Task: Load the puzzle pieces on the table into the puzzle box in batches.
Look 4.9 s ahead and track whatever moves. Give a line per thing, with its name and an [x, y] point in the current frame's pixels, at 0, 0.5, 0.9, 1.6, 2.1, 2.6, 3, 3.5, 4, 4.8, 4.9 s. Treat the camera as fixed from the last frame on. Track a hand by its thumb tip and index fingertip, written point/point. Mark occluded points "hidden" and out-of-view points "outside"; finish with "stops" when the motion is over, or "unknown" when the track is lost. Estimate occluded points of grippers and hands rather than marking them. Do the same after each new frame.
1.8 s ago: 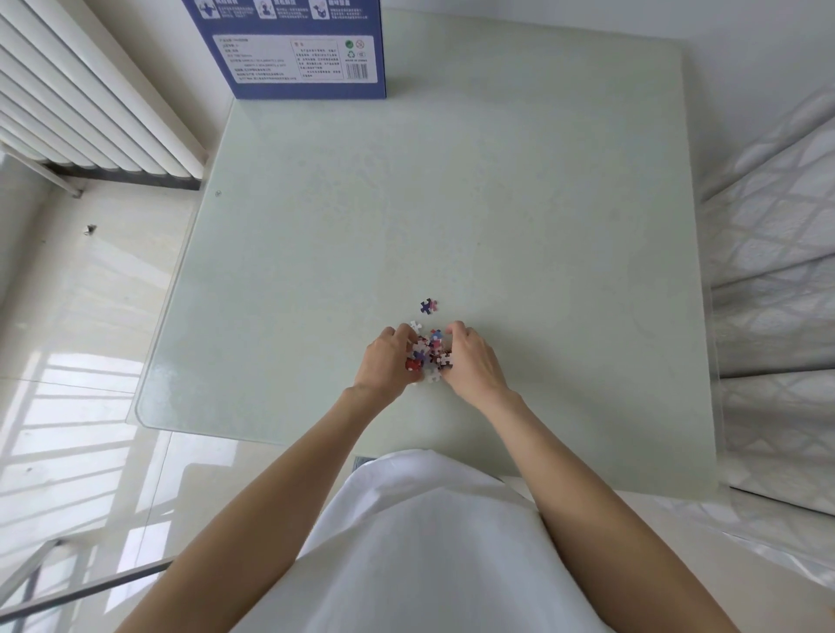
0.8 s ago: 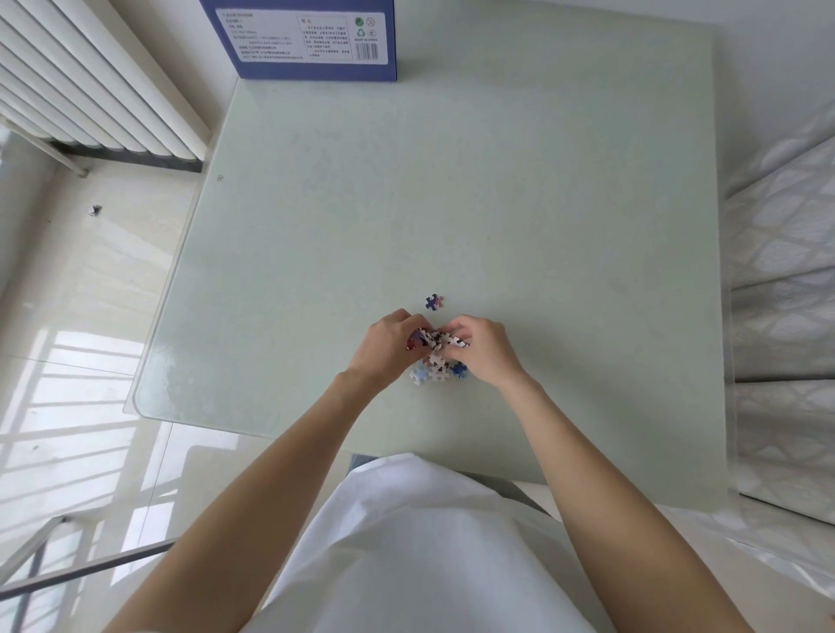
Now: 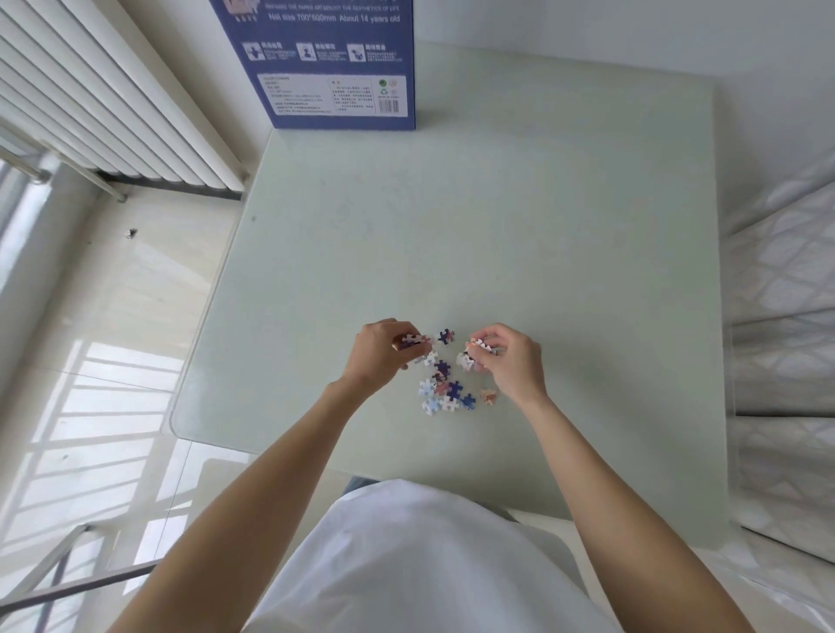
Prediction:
bunch of purple and white puzzle pieces: [412, 342] outside outside hidden hidden hidden hidden hidden hidden hidden hidden
bunch of mostly white puzzle pieces: [478, 352] outside outside outside hidden hidden hidden hidden hidden hidden hidden
orange-pink puzzle piece: [488, 397] [488, 397] [488, 397] [488, 397] [488, 397] [488, 395] [488, 393] [472, 445] [477, 441] [480, 454] [480, 455]
left hand: [428, 346]/[418, 351] outside outside outside outside [408, 372]/[407, 323] [428, 406]/[430, 371] [411, 402]/[412, 387] [433, 405]/[426, 371] [428, 409]/[422, 381] [428, 410]/[422, 378]
right hand: [470, 348]/[474, 345] outside outside outside outside/[380, 4] [436, 375]/[427, 350] [486, 402]/[486, 386] [486, 413]/[488, 409] [465, 446]/[473, 435] [474, 457]/[481, 451] [474, 455]/[481, 447]

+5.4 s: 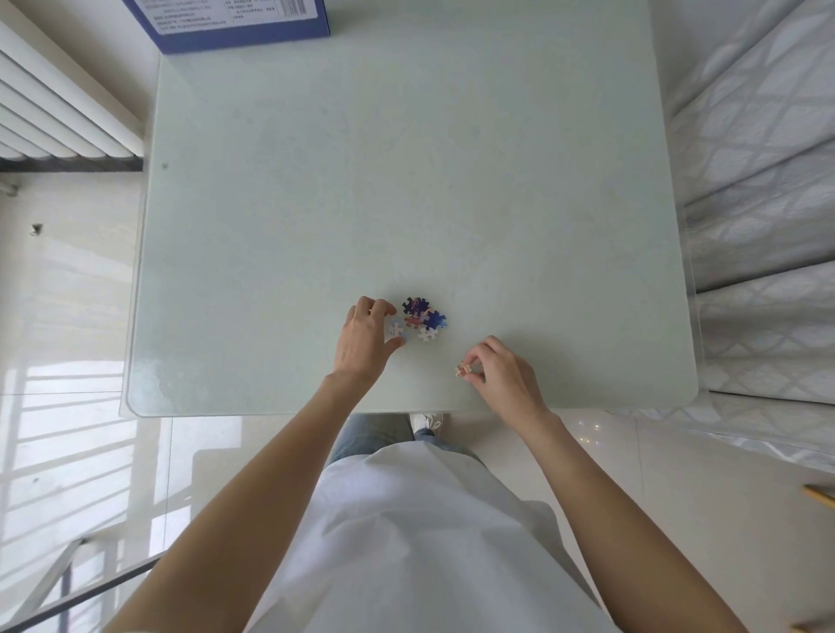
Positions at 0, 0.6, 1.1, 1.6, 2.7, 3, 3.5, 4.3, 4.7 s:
bunch of blue, white and pink puzzle pieces: [417, 320] [417, 320] [407, 319] [414, 327] [429, 341] [425, 340] [423, 339] [421, 337] [426, 284]
left hand: [402, 335]/[391, 310] [404, 343]/[392, 315] [407, 335]/[392, 301] [410, 335]/[401, 320] [404, 344]/[399, 336] [405, 345]/[399, 325] [406, 339]/[405, 325] [419, 344]/[416, 330] [418, 291]/[416, 290]
right hand: [465, 372]/[469, 362] [433, 344]/[441, 322] [413, 339]/[405, 294] [414, 341]/[416, 314] [444, 345]/[443, 341] [438, 346]/[436, 339] [422, 347]/[429, 328] [426, 347]/[433, 333] [431, 297]/[433, 292]

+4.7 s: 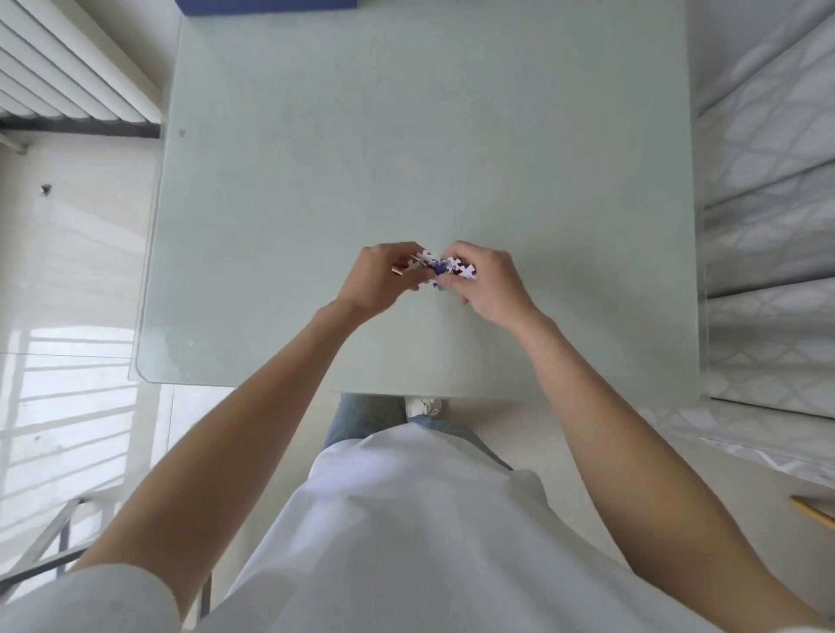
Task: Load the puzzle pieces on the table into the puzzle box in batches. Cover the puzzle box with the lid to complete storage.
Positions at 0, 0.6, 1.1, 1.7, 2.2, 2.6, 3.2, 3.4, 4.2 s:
blue jigsaw puzzle box: [266, 7] [266, 7] [266, 7] [266, 7] [266, 7] [266, 7] outside outside outside
bunch of blue, white and pink puzzle pieces: [438, 268] outside outside hidden hidden hidden hidden hidden hidden
left hand: [430, 274]/[428, 273] outside outside outside outside outside outside outside outside
right hand: [442, 281]/[445, 276] outside outside outside outside outside outside outside outside

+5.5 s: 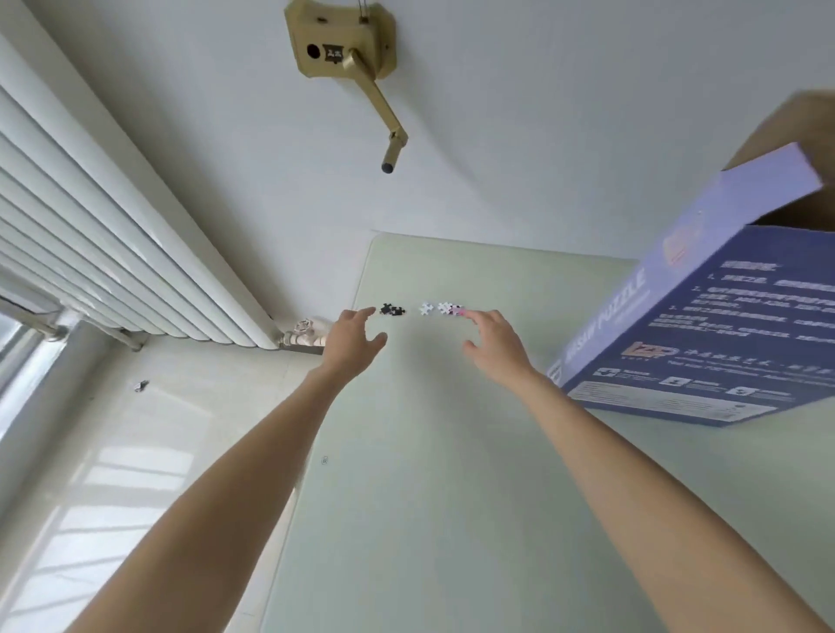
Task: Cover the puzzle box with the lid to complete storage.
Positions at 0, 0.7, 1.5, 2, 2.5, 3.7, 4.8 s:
small bunch of black puzzle pieces: [393, 309] [416, 399] [425, 435] [426, 433] [424, 437] [458, 454] [451, 460]
small bunch of white patterned puzzle pieces: [445, 309] [442, 404] [446, 445] [464, 455] [467, 475] [482, 470] [488, 471]
left hand: [384, 334]/[372, 308] [418, 404]/[422, 394] [423, 433]/[420, 423] [422, 436]/[428, 418] [419, 437]/[422, 423] [450, 450]/[457, 441] [448, 465]/[455, 458]
right hand: [469, 341]/[463, 313] [437, 409]/[430, 401] [443, 448]/[448, 436] [457, 459]/[464, 448] [461, 481]/[466, 475] [477, 472]/[480, 468] [484, 473]/[487, 473]

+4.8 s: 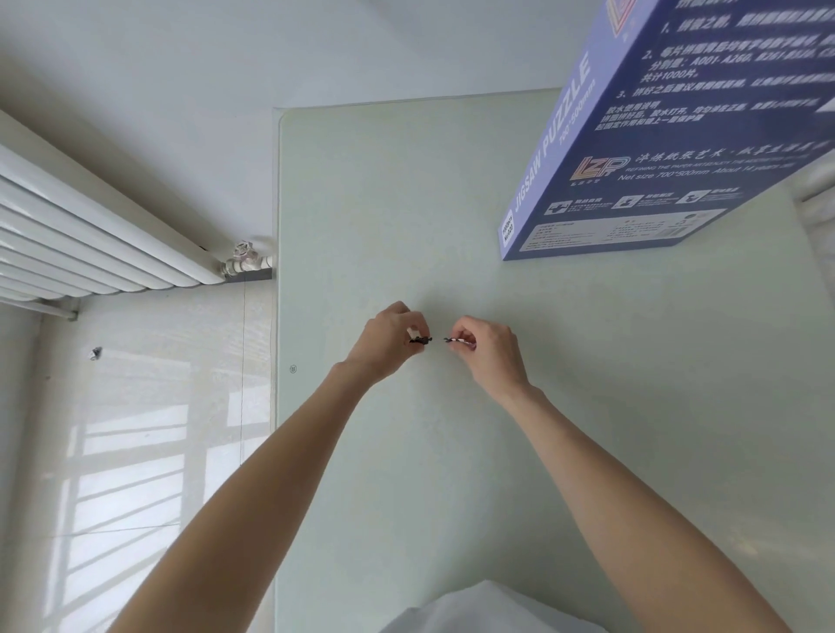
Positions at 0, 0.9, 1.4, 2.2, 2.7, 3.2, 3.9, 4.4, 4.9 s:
blue jigsaw puzzle box: [659, 131] [659, 131] [659, 131] [671, 108] [666, 127] [668, 124] [663, 126] [658, 126] [654, 123]
small bunch of black puzzle pieces: [420, 339] outside hidden hidden hidden hidden hidden hidden hidden
small bunch of white patterned puzzle pieces: [458, 341] outside outside hidden hidden hidden hidden hidden hidden
left hand: [419, 344]/[424, 337] outside outside outside outside outside outside outside outside
right hand: [455, 343]/[458, 343] outside outside outside outside outside outside outside outside

